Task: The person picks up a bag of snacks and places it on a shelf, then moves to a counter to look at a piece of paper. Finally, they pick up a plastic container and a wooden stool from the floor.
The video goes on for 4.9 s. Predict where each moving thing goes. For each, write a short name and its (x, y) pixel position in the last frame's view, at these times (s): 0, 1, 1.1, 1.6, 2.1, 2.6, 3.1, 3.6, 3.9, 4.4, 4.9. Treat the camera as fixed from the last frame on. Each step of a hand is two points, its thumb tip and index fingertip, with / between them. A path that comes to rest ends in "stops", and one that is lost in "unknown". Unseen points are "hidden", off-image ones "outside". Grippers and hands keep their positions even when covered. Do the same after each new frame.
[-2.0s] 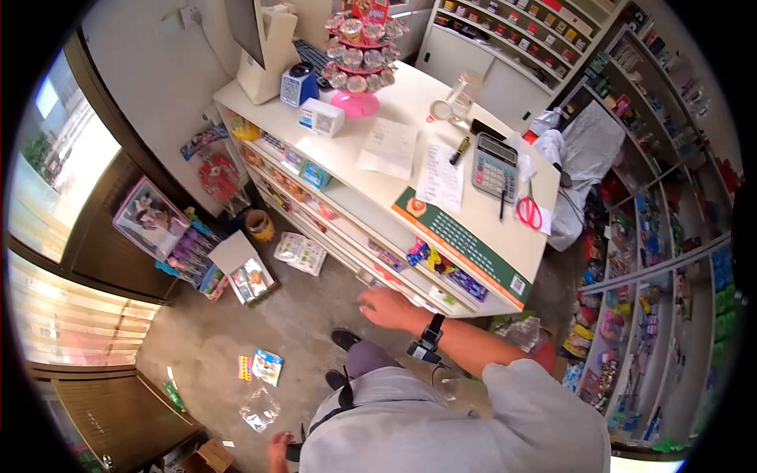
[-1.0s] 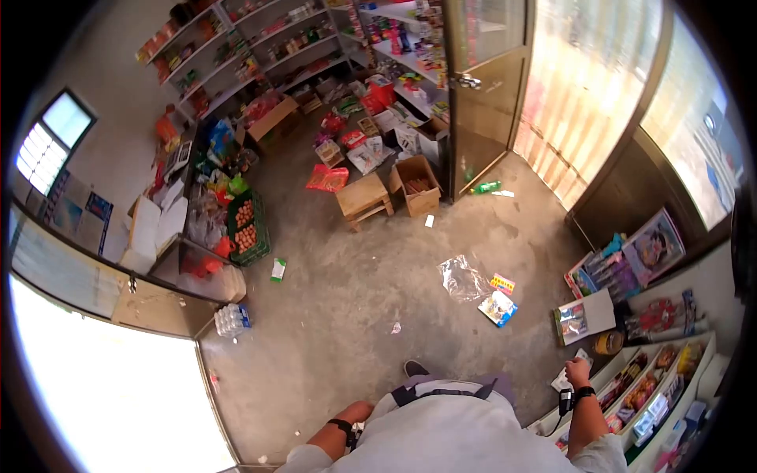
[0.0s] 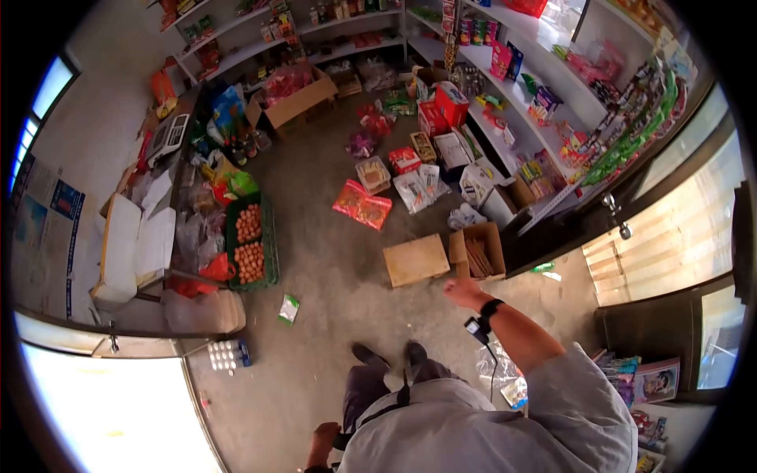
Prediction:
left hand: (339, 429)/(340, 426) (255, 177)/(255, 179) (256, 182)/(256, 186) (253, 142)/(253, 144) (285, 95)/(286, 97) (282, 102)/(280, 103) (289, 75)/(288, 78) (275, 81)/(272, 83) (279, 70)/(278, 72) (284, 71)/(283, 71) (292, 68)/(293, 69)
right hand: (449, 293)/(451, 295) (353, 203)/(358, 207) (359, 189)/(362, 188) (364, 173)/(365, 177) (306, 142)/(305, 146) (331, 151)/(330, 153) (307, 102)/(307, 107) (315, 83)/(316, 86) (315, 79)/(316, 82) (317, 90)/(318, 95) (315, 94)/(314, 99)

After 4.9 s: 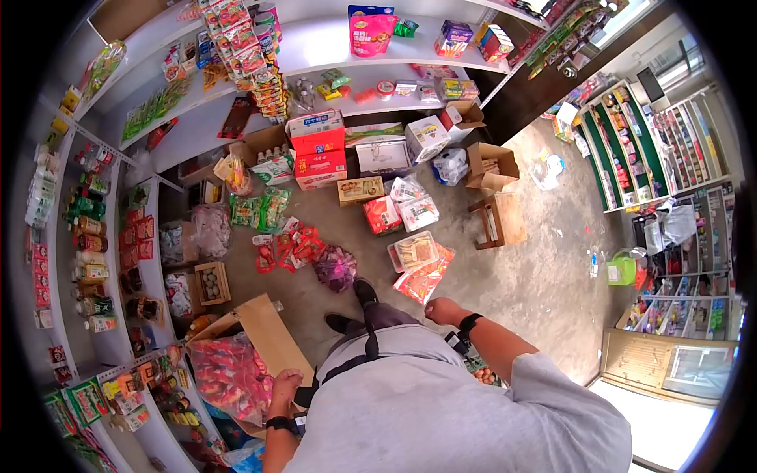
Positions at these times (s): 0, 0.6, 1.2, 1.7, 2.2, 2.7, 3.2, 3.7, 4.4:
left hand: (301, 375)/(300, 372) (309, 380)/(311, 382) (315, 391)/(315, 390) (315, 390)/(316, 391) (311, 387)/(310, 385) (309, 389)/(312, 388) (307, 373)/(308, 372) (256, 345)/(261, 347) (217, 330)/(222, 332)
right hand: (427, 311)/(428, 313) (422, 300)/(424, 301) (412, 297)/(414, 299) (408, 292)/(409, 294) (409, 294)/(412, 297) (408, 291)/(412, 291) (412, 279)/(414, 281) (391, 281)/(393, 283) (322, 254)/(327, 257)

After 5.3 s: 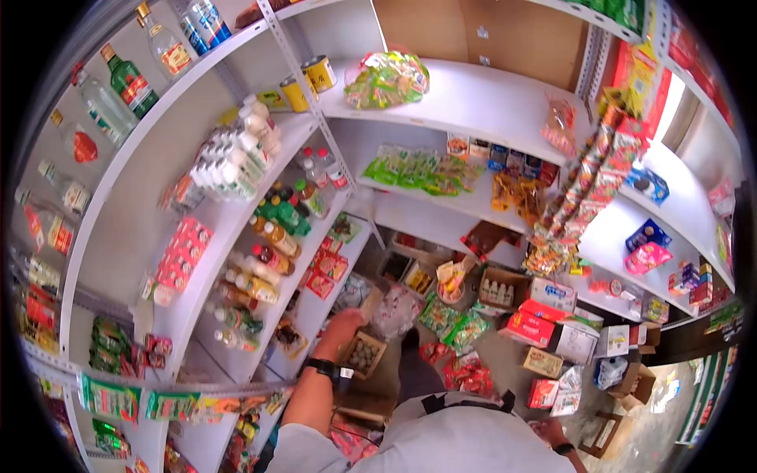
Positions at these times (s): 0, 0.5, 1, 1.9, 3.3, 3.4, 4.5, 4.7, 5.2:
clear plastic container with a yellow label: (266, 99) (266, 99) hidden hidden (534, 324) (540, 375) outside outside outside
left hand: (361, 318)/(361, 318) (284, 93)/(282, 87) (282, 80)/(278, 81) (257, 53)/(258, 44) (506, 349)/(519, 346) (516, 385)/(526, 383) outside/(474, 466) outside (505, 472)/(501, 467)
right hand: (538, 423)/(534, 427) (485, 345)/(484, 348) (423, 239)/(423, 244) (452, 286)/(452, 292) (555, 412)/(544, 409) (555, 421)/(541, 418) outside outside outside

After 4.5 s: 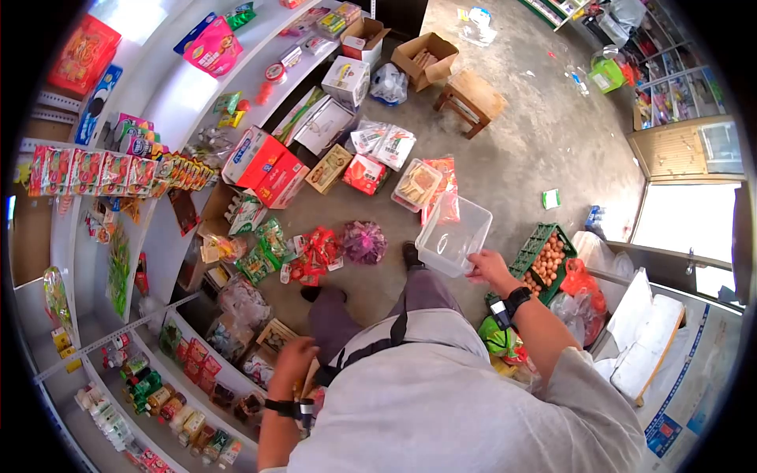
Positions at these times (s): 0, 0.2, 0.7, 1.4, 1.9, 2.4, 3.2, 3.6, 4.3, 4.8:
clear plastic container with a yellow label: (453, 234) (470, 232) (395, 254) (330, 264) (449, 233) (467, 255) (324, 283) (286, 316) (328, 262) (329, 235)
small wooden stool: (471, 102) (471, 102) (471, 102) (471, 102) (471, 102) (479, 106) (535, 215) (502, 268) (434, 261) (402, 273)
left hand: (315, 349)/(311, 341) (362, 343)/(359, 333) (331, 312)/(333, 308) (331, 288)/(332, 290) (468, 245)/(462, 247) (490, 263)/(486, 267) (331, 304)/(332, 303) (291, 337)/(293, 337) (324, 272)/(325, 276) (333, 250)/(335, 250)
right hand: (470, 256)/(471, 261) (487, 251)/(488, 257) (426, 276)/(437, 281) (496, 196)/(505, 199) (494, 125)/(492, 122) (475, 118)/(468, 127) (515, 258)/(524, 254) (471, 307)/(478, 306) (411, 285)/(415, 287) (425, 194)/(427, 198)

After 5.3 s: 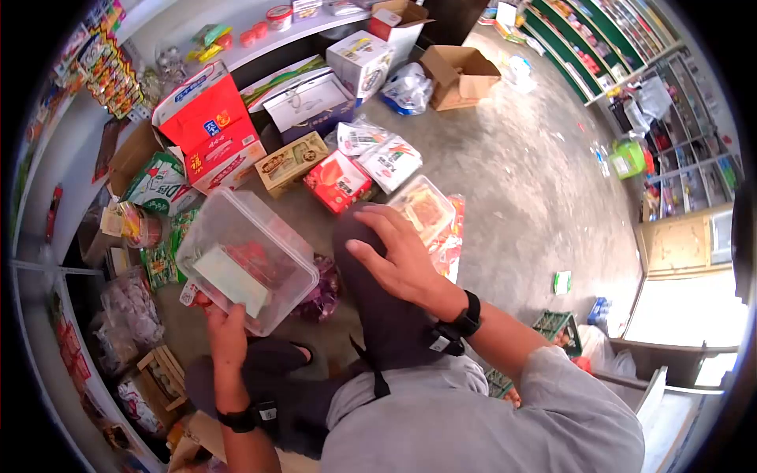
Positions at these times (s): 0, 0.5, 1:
clear plastic container with a yellow label: (247, 259) (448, 188) (430, 197)
left hand: (239, 304)/(244, 294) (304, 266)/(295, 258) (314, 281)/(297, 280)
right hand: (353, 253)/(363, 209) (476, 223)/(473, 215) (475, 220)/(476, 222)

